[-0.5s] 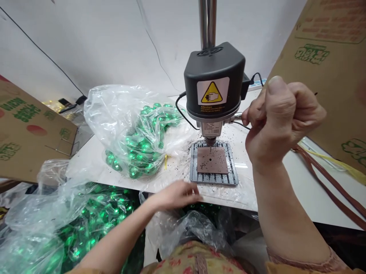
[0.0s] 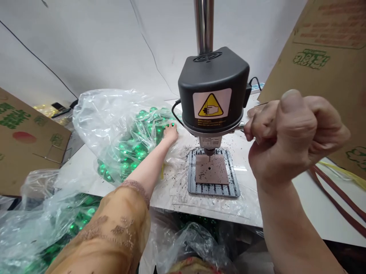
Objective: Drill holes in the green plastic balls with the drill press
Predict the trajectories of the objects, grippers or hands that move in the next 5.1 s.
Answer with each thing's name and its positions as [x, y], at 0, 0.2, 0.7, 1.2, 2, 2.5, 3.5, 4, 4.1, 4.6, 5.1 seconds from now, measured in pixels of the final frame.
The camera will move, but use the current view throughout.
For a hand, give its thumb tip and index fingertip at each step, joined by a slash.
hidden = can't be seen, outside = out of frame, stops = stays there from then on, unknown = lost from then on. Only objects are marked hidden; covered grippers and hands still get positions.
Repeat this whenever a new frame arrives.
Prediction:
shiny green plastic ball: hidden hidden [175, 145] [201, 164] [210, 164] [210, 165] [211, 164] [209, 167] [209, 167] [199, 169] [196, 172]
drill press feed lever: [245, 128] [245, 125] [249, 129] [253, 133] [254, 131] [249, 133] [246, 136] [250, 131] stops
right hand: [282, 96]/[271, 140] [281, 97]/[280, 141] [288, 100]/[280, 146] [291, 100]/[277, 142] [288, 108]/[278, 145] [278, 130]/[280, 160] [259, 153]/[271, 176] [280, 72]/[276, 124] [281, 73]/[276, 126] [279, 79]/[282, 124] [282, 73]/[279, 121]

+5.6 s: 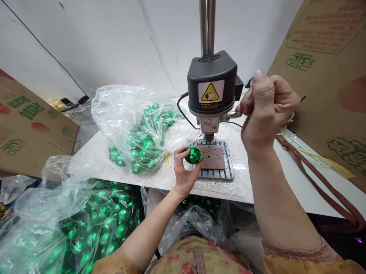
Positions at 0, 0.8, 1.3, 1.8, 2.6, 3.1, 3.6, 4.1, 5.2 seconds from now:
shiny green plastic ball: [194, 155] [199, 158] [200, 153] [206, 152] [209, 153] [209, 152] [209, 152] [209, 152] [196, 157]
left hand: [202, 159]/[190, 152] [204, 159]/[196, 150] [204, 153]/[196, 148] [209, 152]/[202, 146] [214, 157]/[207, 147] [215, 156]/[207, 148] [216, 156]/[206, 147] [216, 156]/[206, 148] [204, 160]/[191, 154]
right hand: [258, 68]/[257, 105] [258, 74]/[256, 107] [258, 77]/[255, 109] [257, 78]/[257, 110] [257, 87]/[257, 120] [255, 91]/[261, 124] [252, 106]/[258, 135] [241, 130]/[251, 149] [253, 68]/[258, 98]

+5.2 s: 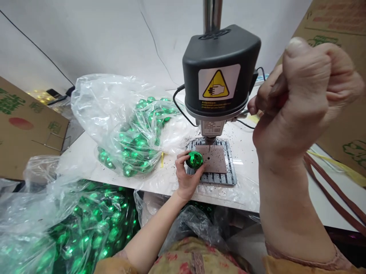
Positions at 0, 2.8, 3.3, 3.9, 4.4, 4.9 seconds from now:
clear plastic bag of green balls: [121, 126] [126, 77] [130, 97] [135, 120] [126, 120] [126, 120]
drill press feed lever: [249, 111] [257, 107] stops
left hand: [204, 163]/[189, 157] [84, 19]/[77, 5] unknown
right hand: [291, 44]/[293, 94] [301, 38]/[282, 102] [299, 44]/[279, 104] [295, 48]/[279, 105] [294, 48]/[278, 103] [300, 46]/[279, 103]

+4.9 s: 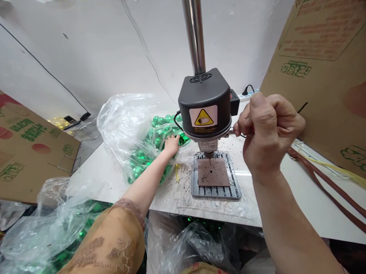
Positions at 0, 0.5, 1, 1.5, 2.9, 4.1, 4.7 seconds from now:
shiny green plastic ball: hidden [172, 140] [184, 152] [195, 165] [212, 168] stops
drill press feed lever: [235, 132] [235, 132] [234, 134] [234, 135] [237, 135] [237, 139] [236, 134]
left hand: [179, 146]/[180, 138] [175, 139]/[170, 135] [178, 146]/[183, 148] [198, 170]/[190, 158] [217, 176]/[210, 162] stops
right hand: [253, 95]/[252, 128] [254, 97]/[251, 130] [254, 99]/[255, 130] [256, 100]/[254, 131] [258, 108]/[256, 143] [246, 151]/[262, 170] [244, 101]/[254, 133]

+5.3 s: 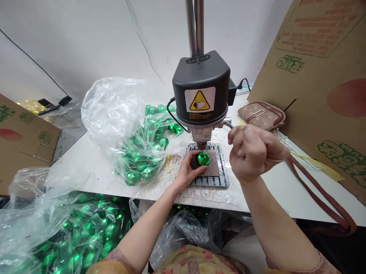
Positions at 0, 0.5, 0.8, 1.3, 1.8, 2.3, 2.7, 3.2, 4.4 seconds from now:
shiny green plastic ball: [203, 159] [203, 160] [202, 160] [207, 212] hidden hidden hidden hidden hidden
shiny green plastic ball: hidden hidden hidden hidden hidden hidden hidden [187, 155] [203, 159]
left hand: [207, 166]/[201, 153] [207, 166]/[200, 153] [206, 166]/[199, 154] [206, 224]/[212, 217] [203, 223]/[201, 213] [168, 144]/[176, 140] [169, 141]/[171, 137] [185, 149]/[185, 145] [208, 166]/[202, 153]
right hand: [243, 133]/[252, 156] [237, 145]/[248, 163] [249, 82]/[253, 122] [253, 83]/[255, 117] [261, 83]/[254, 118] [258, 85]/[253, 120] [257, 89]/[251, 123] [258, 91]/[253, 126] [254, 96]/[253, 130]

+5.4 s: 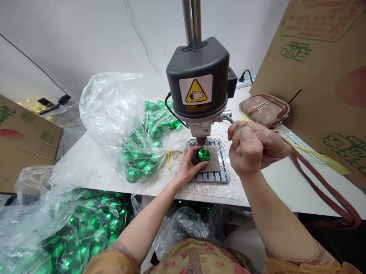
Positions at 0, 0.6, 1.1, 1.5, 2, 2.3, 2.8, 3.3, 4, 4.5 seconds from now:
shiny green plastic ball: [204, 155] [204, 155] [197, 169] hidden hidden hidden hidden hidden hidden hidden
shiny green plastic ball: hidden hidden hidden hidden [177, 126] [179, 125] [179, 141] [190, 152] [199, 154] [203, 154]
left hand: [208, 162]/[202, 148] [208, 161]/[202, 148] [203, 179]/[201, 169] [200, 223]/[205, 210] [176, 127]/[178, 126] [183, 124]/[183, 121] [179, 137]/[177, 134] [194, 155]/[188, 145] [203, 159]/[200, 147] [209, 160]/[202, 147]
right hand: [241, 131]/[252, 152] [242, 127]/[250, 151] [254, 73]/[256, 117] [261, 71]/[255, 116] [256, 80]/[251, 120] [257, 81]/[250, 123] [257, 85]/[254, 125] [258, 88]/[252, 126] [262, 90]/[252, 126] [257, 96]/[253, 130]

